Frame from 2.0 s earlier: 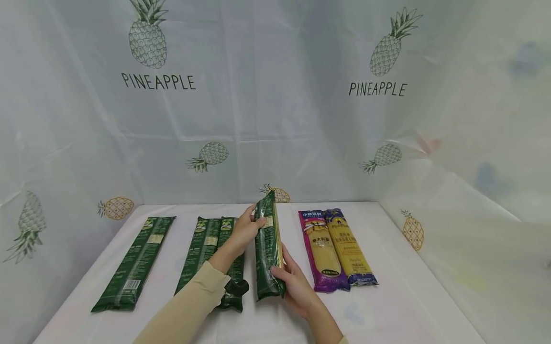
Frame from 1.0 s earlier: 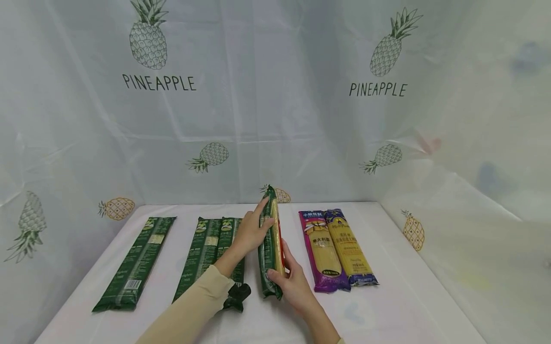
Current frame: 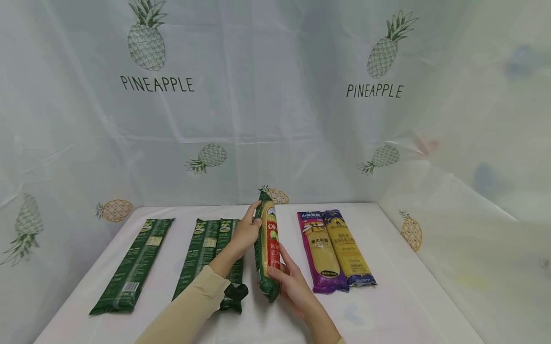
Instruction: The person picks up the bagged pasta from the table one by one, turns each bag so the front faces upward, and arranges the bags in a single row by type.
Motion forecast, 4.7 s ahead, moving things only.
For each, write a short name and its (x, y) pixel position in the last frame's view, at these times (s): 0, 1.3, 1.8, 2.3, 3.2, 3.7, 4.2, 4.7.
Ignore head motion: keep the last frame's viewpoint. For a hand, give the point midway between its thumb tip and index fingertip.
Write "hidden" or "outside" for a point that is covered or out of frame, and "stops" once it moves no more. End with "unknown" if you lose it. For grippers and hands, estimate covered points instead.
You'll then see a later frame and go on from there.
green spaghetti bag with red label: (268, 246) (269, 245) (267, 245) (265, 248) (272, 250) (287, 250) (292, 255) (291, 254)
left hand: (262, 210) (266, 211) (258, 210) (255, 212) (263, 218) (276, 220) (282, 226) (281, 228)
right hand: (274, 256) (273, 257) (281, 250) (274, 256) (281, 259) (296, 259) (301, 261) (300, 264)

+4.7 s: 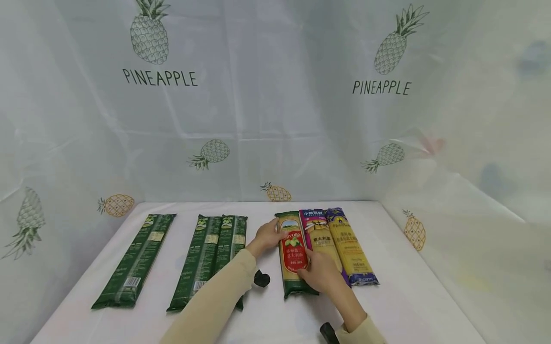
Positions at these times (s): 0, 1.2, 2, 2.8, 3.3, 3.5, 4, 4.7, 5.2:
left hand: (283, 226) (283, 224) (284, 226) (278, 231) (233, 221) (224, 225) (224, 228) (229, 230) (232, 228)
right hand: (303, 263) (303, 262) (303, 263) (296, 267) (263, 276) (253, 273) (234, 270) stops

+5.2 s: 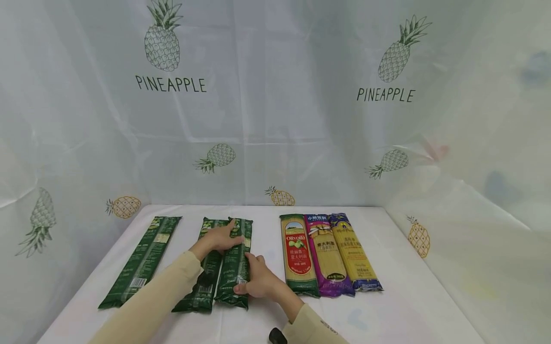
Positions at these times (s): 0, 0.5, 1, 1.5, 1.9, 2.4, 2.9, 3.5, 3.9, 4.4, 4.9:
green spaghetti bag with red label: (236, 262) (239, 261) (262, 255) (272, 253) (274, 255) (275, 253) stops
left hand: (237, 231) (239, 230) (259, 219) (268, 214) (270, 216) (271, 217) (277, 218) (271, 214) (270, 214) (272, 216) (274, 216)
right hand: (238, 274) (243, 274) (266, 269) (283, 262) (283, 263) (284, 261) (283, 261) (282, 255) (285, 258) stops

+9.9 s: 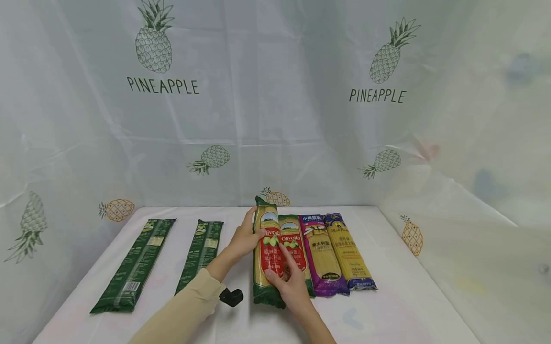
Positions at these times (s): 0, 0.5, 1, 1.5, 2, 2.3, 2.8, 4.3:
left hand: (261, 218) (258, 217) (258, 218) (256, 220) (255, 226) (255, 227) stops

